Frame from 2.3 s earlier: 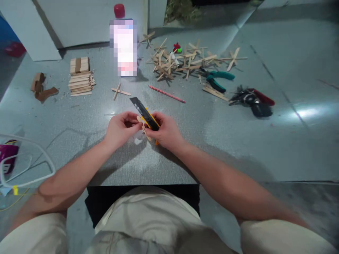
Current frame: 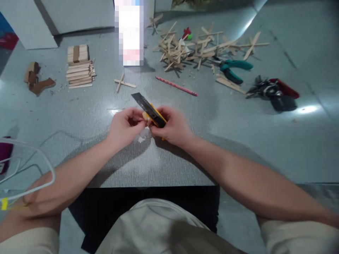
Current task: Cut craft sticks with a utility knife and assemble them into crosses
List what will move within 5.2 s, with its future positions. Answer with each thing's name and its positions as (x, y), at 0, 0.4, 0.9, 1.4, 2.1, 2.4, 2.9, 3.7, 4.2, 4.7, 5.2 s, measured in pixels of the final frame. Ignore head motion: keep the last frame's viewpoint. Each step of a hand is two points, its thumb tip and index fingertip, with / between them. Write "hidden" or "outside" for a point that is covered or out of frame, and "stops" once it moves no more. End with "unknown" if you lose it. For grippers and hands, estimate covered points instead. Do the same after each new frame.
yellow and black utility knife: (153, 114) (151, 115) (153, 113) (152, 113) (161, 105) (161, 106) (164, 104) (163, 105) (165, 103) (170, 99) (164, 105)
notched wooden craft stick: (148, 123) (148, 124) (148, 124) (146, 124) (151, 122) (152, 120) (149, 125) (149, 124) (151, 122) stops
left hand: (146, 124)/(144, 121) (146, 123)/(143, 119) (148, 122)/(143, 119) (145, 122)/(142, 119) (149, 121)/(151, 119) (148, 123)/(152, 118) (146, 122)/(153, 118) (144, 123)/(151, 122) (146, 120)/(148, 121) (148, 124)/(147, 126) (150, 125)/(149, 120)
right hand: (150, 129)/(150, 122) (150, 129)/(150, 122) (149, 128)/(152, 121) (148, 126)/(152, 120) (150, 121)/(156, 113) (151, 121)/(156, 113) (153, 117)/(159, 111) (152, 119)/(157, 111) (153, 118)/(159, 110) (156, 115)/(163, 108) (152, 121)/(158, 115)

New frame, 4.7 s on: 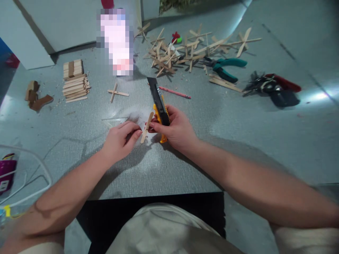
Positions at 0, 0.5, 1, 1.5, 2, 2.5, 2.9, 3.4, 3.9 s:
yellow and black utility knife: (159, 108) (155, 114) (154, 115) (156, 113) stops
left hand: (142, 133)/(141, 135) (144, 134)/(142, 129) (145, 136)/(145, 131) (146, 136)/(144, 130) (146, 136)/(144, 129) (146, 136)/(145, 129) (148, 138)/(146, 132) (146, 135)/(142, 130) (141, 135)/(142, 132)
right hand: (146, 125)/(155, 116) (144, 130)/(151, 124) (146, 132)/(151, 126) (145, 131)/(151, 124) (142, 130)/(152, 124) (142, 130)/(153, 123) (146, 132)/(152, 126) stops

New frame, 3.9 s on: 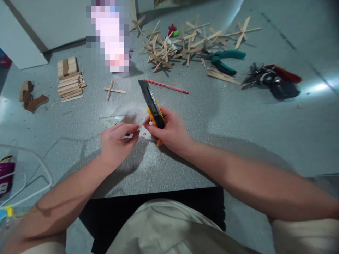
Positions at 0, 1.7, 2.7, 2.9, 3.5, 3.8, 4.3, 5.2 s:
yellow and black utility knife: (154, 110) (150, 118) (152, 116) (155, 112) (157, 108) (154, 113) (153, 115) (156, 114)
notched wooden craft stick: (141, 127) (137, 125) (136, 123) (137, 122) (139, 120) (135, 124) (136, 128) (136, 124)
left hand: (139, 132)/(140, 130) (135, 125)/(135, 124) (126, 124)/(127, 125) (126, 124)/(128, 125) (134, 128)/(133, 127) (131, 128)/(136, 126) (131, 129)/(136, 130) (135, 128)/(130, 111)
right hand: (142, 127)/(149, 122) (142, 134)/(150, 129) (143, 132)/(151, 127) (144, 129)/(152, 122) (148, 127)/(156, 118) (146, 133)/(154, 125) stops

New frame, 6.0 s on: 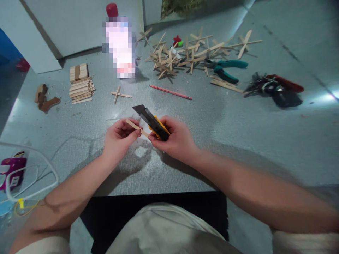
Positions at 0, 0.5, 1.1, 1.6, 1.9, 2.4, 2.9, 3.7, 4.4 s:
yellow and black utility knife: (154, 125) (148, 136) (155, 125) (154, 125) (154, 125) (155, 125) (155, 126) (153, 129) (155, 127)
notched wooden craft stick: (139, 129) (137, 135) (140, 132) (139, 135) (139, 136) (139, 137) (138, 140) (138, 144) (138, 141)
left hand: (143, 131)/(138, 125) (142, 132)/(136, 131) (142, 136)/(139, 128) (142, 141)/(140, 130) (143, 142)/(140, 132) (138, 140)/(140, 136) (142, 144)/(143, 140) (141, 149)/(140, 147) (145, 145)/(146, 142)
right hand: (149, 138)/(155, 134) (149, 145)/(151, 143) (152, 141)/(156, 135) (152, 142)/(156, 136) (153, 142)/(156, 135) (152, 144)/(156, 135) (151, 147)/(155, 137) (149, 151)/(155, 141) (154, 147)/(156, 138)

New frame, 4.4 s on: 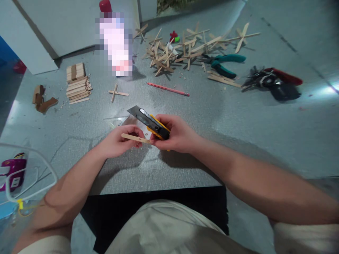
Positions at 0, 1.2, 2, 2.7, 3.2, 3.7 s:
yellow and black utility knife: (152, 125) (171, 110) (163, 146) (155, 146) (156, 146) (153, 145)
notched wooden craft stick: (136, 139) (141, 131) (143, 133) stops
left hand: (143, 143)/(144, 140) (138, 129)/(138, 128) (139, 129)/(143, 130) stops
right hand: (152, 145)/(153, 136) (178, 106)/(168, 94) (156, 148)/(150, 144) (153, 145)/(145, 144) (153, 145)/(145, 143) (152, 143)/(142, 144)

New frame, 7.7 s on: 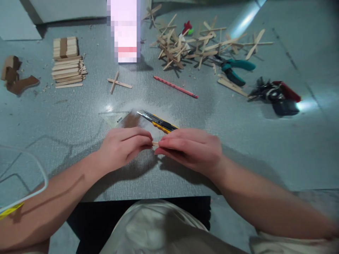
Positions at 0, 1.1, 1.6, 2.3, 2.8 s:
left hand: (151, 146)/(151, 146) (140, 132)/(142, 139) (150, 146)/(151, 146) (149, 146)/(151, 146) (152, 148)/(149, 148)
right hand: (157, 152)/(159, 151) (157, 155)/(157, 155) (160, 153)/(159, 154) (163, 157)/(157, 160) (163, 157)/(157, 158)

